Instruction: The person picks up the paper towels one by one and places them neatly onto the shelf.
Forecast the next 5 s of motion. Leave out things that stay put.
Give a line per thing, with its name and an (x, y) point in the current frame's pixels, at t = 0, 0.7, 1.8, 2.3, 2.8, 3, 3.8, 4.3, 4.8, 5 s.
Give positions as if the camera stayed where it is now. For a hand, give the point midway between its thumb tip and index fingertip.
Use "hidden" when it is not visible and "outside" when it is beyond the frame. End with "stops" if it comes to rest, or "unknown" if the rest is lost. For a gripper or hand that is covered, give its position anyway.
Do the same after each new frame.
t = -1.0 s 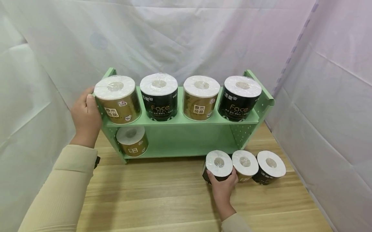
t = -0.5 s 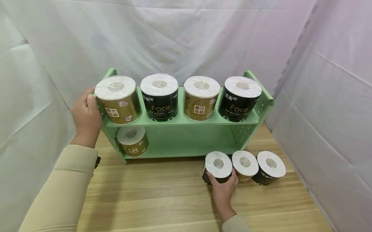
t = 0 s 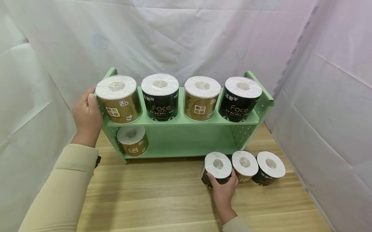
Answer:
black-wrapped paper roll: (216, 170) (213, 170) (204, 164) (202, 158) (198, 153) (196, 151) (185, 146) (180, 145) (176, 145) (174, 144)
right hand: (221, 172) (219, 173) (210, 165) (208, 159) (203, 152) (200, 151) (190, 145) (184, 143) (178, 141) (177, 140)

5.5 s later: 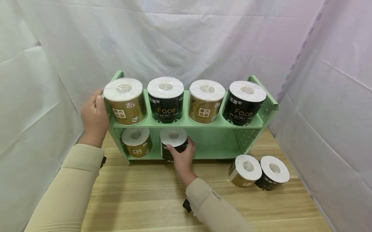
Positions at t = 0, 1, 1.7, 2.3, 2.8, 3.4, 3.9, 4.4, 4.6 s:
black-wrapped paper roll: (174, 144) (169, 143) (166, 142) stops
right hand: (176, 140) (170, 139) (167, 139) (166, 139) (166, 138) (166, 138) (177, 138) (181, 142) (185, 144)

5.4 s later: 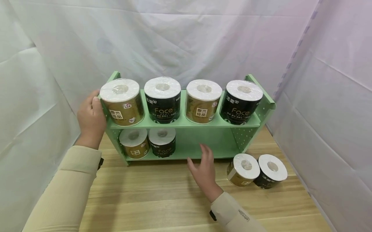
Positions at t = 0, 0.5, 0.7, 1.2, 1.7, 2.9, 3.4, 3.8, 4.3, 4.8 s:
right hand: (194, 152) (201, 157) (205, 158) (215, 161) (223, 163) (245, 172) (251, 175) (252, 176) (252, 174) (251, 172)

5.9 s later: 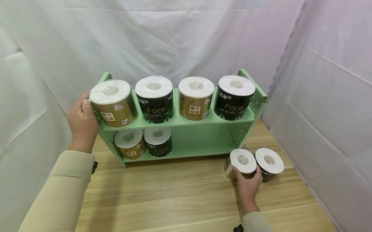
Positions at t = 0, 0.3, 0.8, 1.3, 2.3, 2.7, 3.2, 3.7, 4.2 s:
gold-wrapped paper roll: (240, 166) (240, 165) (238, 166) (234, 166) (228, 161) (225, 159) (217, 154) (211, 150) (204, 146)
right hand: (247, 167) (247, 167) (244, 167) (241, 167) (235, 162) (234, 160) (225, 155) (218, 149) (210, 144)

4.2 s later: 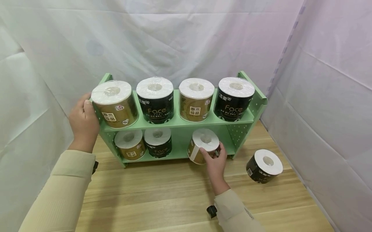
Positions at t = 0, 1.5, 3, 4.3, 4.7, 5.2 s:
gold-wrapped paper roll: (203, 146) (194, 143) (188, 141) stops
right hand: (210, 145) (198, 139) (190, 138) (189, 138) (190, 140) (194, 143)

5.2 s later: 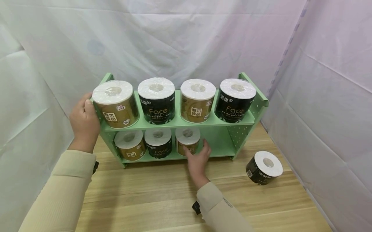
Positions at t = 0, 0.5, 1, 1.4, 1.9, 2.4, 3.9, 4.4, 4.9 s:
right hand: (194, 143) (199, 145) (209, 149) (216, 151) (232, 156) (250, 158) (277, 167) (275, 169) (272, 168)

